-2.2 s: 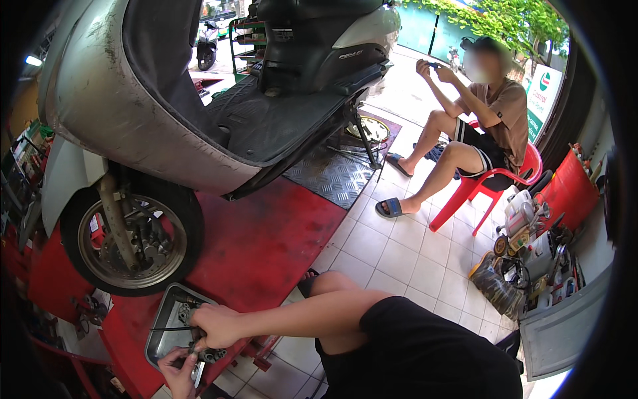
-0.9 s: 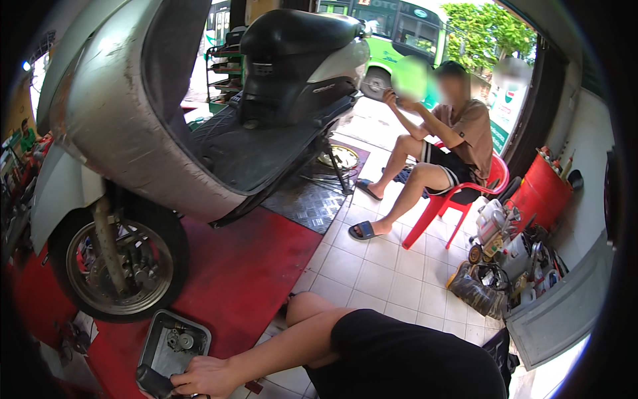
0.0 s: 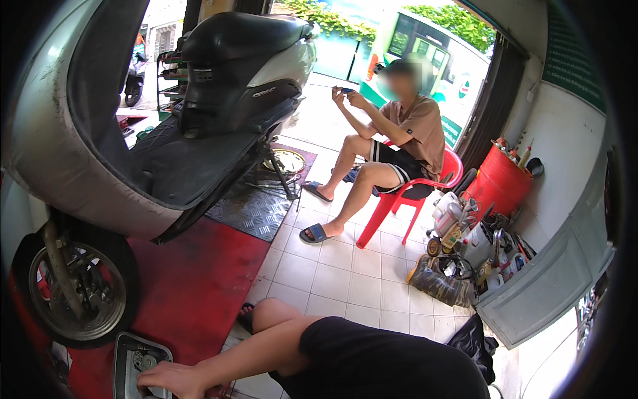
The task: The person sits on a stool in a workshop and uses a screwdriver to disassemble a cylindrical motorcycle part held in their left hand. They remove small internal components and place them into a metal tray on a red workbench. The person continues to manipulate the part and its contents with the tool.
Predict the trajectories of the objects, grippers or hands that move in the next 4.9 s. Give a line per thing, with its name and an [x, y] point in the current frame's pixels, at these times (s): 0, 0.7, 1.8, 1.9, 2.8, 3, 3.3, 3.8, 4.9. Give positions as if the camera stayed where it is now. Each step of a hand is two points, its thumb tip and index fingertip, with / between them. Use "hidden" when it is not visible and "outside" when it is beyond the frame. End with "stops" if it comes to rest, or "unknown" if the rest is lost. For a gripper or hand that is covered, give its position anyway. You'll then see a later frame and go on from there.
grey cylindrical starter motor: [152, 393] outside outside outside outside outside outside outside hidden
long black screwdriver shaft: hidden hidden [186, 395] [186, 395] outside outside outside outside [150, 395]
left hand: outside outside outside outside outside outside outside/[165, 397] [144, 398]/[167, 390] unknown
right hand: outside/[145, 395] outside/[156, 395] outside/[154, 386] outside/[154, 387] outside/[151, 390] outside/[154, 390] outside/[148, 388] outside/[161, 398] [163, 398]/[156, 392]

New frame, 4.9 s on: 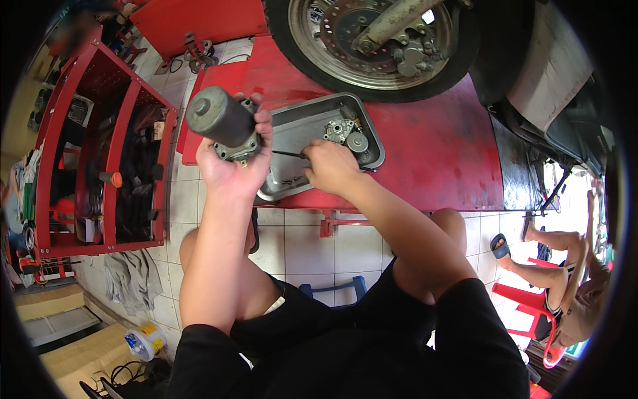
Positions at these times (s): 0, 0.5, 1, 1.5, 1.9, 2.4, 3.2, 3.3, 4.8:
grey cylindrical starter motor: [223, 122] [207, 116] [224, 122] [258, 123] [295, 133] [331, 143] stops
long black screwdriver shaft: [302, 156] [304, 168] [306, 167] [329, 117] [367, 137] [372, 163] [366, 166] [367, 166] [370, 170]
small metal screw: [286, 183] [290, 171] [294, 156] [300, 136] [328, 150] hidden hidden hidden hidden
left hand: [219, 118]/[238, 95] [206, 112]/[217, 91] [213, 119]/[231, 96] [238, 119]/[262, 98] [264, 125]/[294, 108] [295, 120]/[321, 114] [292, 129]/[319, 123] stops
right hand: [309, 171]/[312, 160] [282, 176]/[280, 166] [280, 174]/[284, 166] [305, 144]/[308, 134] [333, 159]/[336, 147] [339, 174]/[353, 161] [331, 181]/[351, 170] [330, 182]/[352, 171] [338, 177]/[351, 171]

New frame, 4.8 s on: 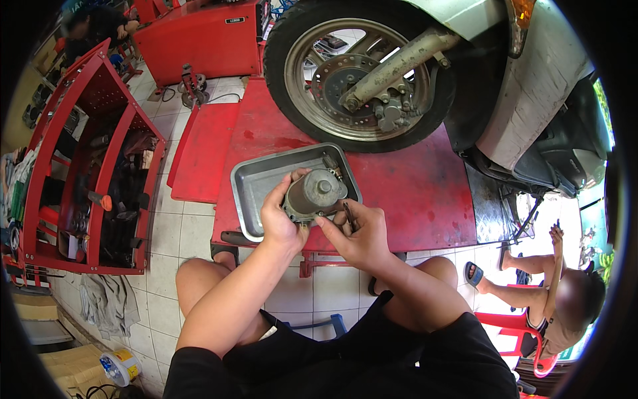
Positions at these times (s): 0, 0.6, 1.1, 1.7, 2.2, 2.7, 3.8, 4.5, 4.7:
grey cylindrical starter motor: [313, 195] [315, 197] [317, 198] [308, 197] [301, 196] [292, 209] [307, 216] [323, 218] [315, 214]
long black screwdriver shaft: [350, 216] [351, 213] [353, 211] [357, 213] [370, 194] [388, 212] [347, 259] [384, 232] [394, 221]
right hand: [321, 222]/[332, 217] [320, 225]/[335, 219] [320, 224]/[338, 225] [319, 225]/[342, 227] [358, 205]/[351, 194] [387, 214]/[380, 205] [349, 279]/[346, 271] [365, 251]/[367, 223] [397, 224]/[387, 194]

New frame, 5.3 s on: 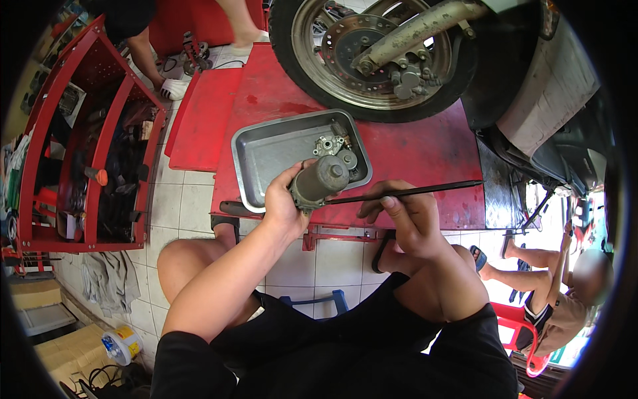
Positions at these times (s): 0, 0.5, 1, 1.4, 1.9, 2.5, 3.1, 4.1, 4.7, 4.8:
grey cylindrical starter motor: [318, 182] [321, 188] [327, 194] [328, 194] [325, 193] [326, 193] [325, 193] [329, 199] stops
long black screwdriver shaft: [403, 193] [400, 206] [400, 198] [402, 197] [398, 196] [399, 198] [396, 199] [398, 209] stops
left hand: [296, 164]/[319, 161] [298, 168]/[319, 167] [306, 173]/[325, 173] [306, 174]/[325, 173] [303, 173]/[322, 173] [304, 171]/[323, 172] [303, 173]/[322, 173] [308, 178]/[328, 178] stops
right hand: [385, 198]/[368, 194] [373, 212]/[365, 203] [388, 202]/[385, 188] [393, 203]/[397, 171] [394, 198]/[387, 189] [385, 206]/[384, 188] [385, 200]/[379, 189] [382, 217]/[378, 203] [382, 210]/[379, 188] [383, 215]/[381, 190]

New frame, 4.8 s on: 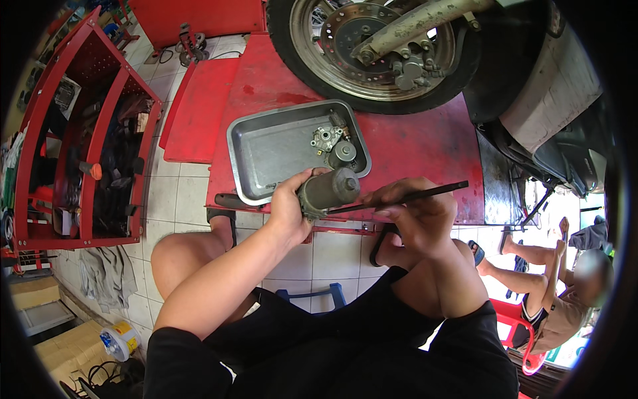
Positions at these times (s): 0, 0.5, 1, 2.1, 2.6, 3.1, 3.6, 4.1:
grey cylindrical starter motor: [328, 192] [326, 192] [325, 193] [316, 189] [314, 184] [211, 113] [214, 104] [224, 106]
long black screwdriver shaft: [399, 199] [398, 200] [398, 208] [389, 198] [389, 197] [311, 187] [291, 165] [296, 165]
left hand: [307, 171]/[327, 171] [306, 171]/[326, 171] [305, 171]/[325, 172] [293, 168]/[313, 167] [286, 162]/[308, 160] [197, 120]/[217, 99] [194, 109]/[217, 85] [203, 106]/[226, 88]
right hand: [383, 209]/[380, 183] [378, 208]/[375, 201] [379, 214]/[372, 213] [363, 206]/[362, 201] [366, 199]/[367, 192] [314, 190]/[315, 186] [287, 178]/[288, 168] [291, 176]/[290, 167]

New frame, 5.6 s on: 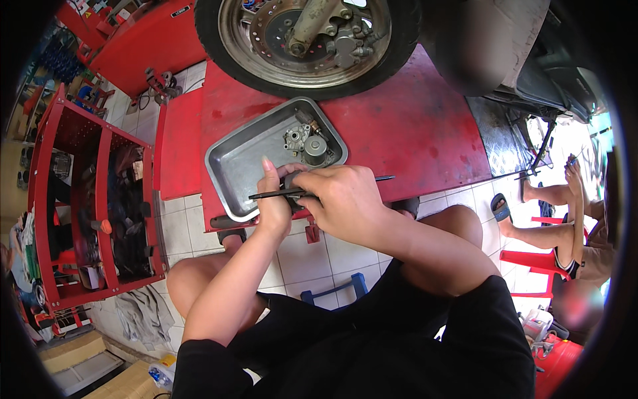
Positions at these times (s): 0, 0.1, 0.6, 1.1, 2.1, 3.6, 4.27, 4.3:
grey cylindrical starter motor: [293, 187] [294, 186] [289, 187] [288, 191] [305, 197] [312, 205] stops
long black screwdriver shaft: [321, 188] [320, 188] [313, 198] [313, 201] [337, 141] [345, 195] [338, 195] [340, 196]
left hand: [260, 158]/[304, 171] [261, 158]/[305, 170] [257, 164]/[299, 173] [256, 165]/[300, 174] [271, 171]/[309, 174] [279, 177]/[314, 183] [275, 180]/[313, 185] [275, 180]/[313, 185]
right hand: [312, 201]/[307, 189] [314, 202]/[307, 190] [308, 207]/[299, 197] [306, 211]/[294, 201] [346, 152]/[337, 140] [340, 202]/[329, 186] [322, 208]/[310, 187] [327, 204]/[312, 187]

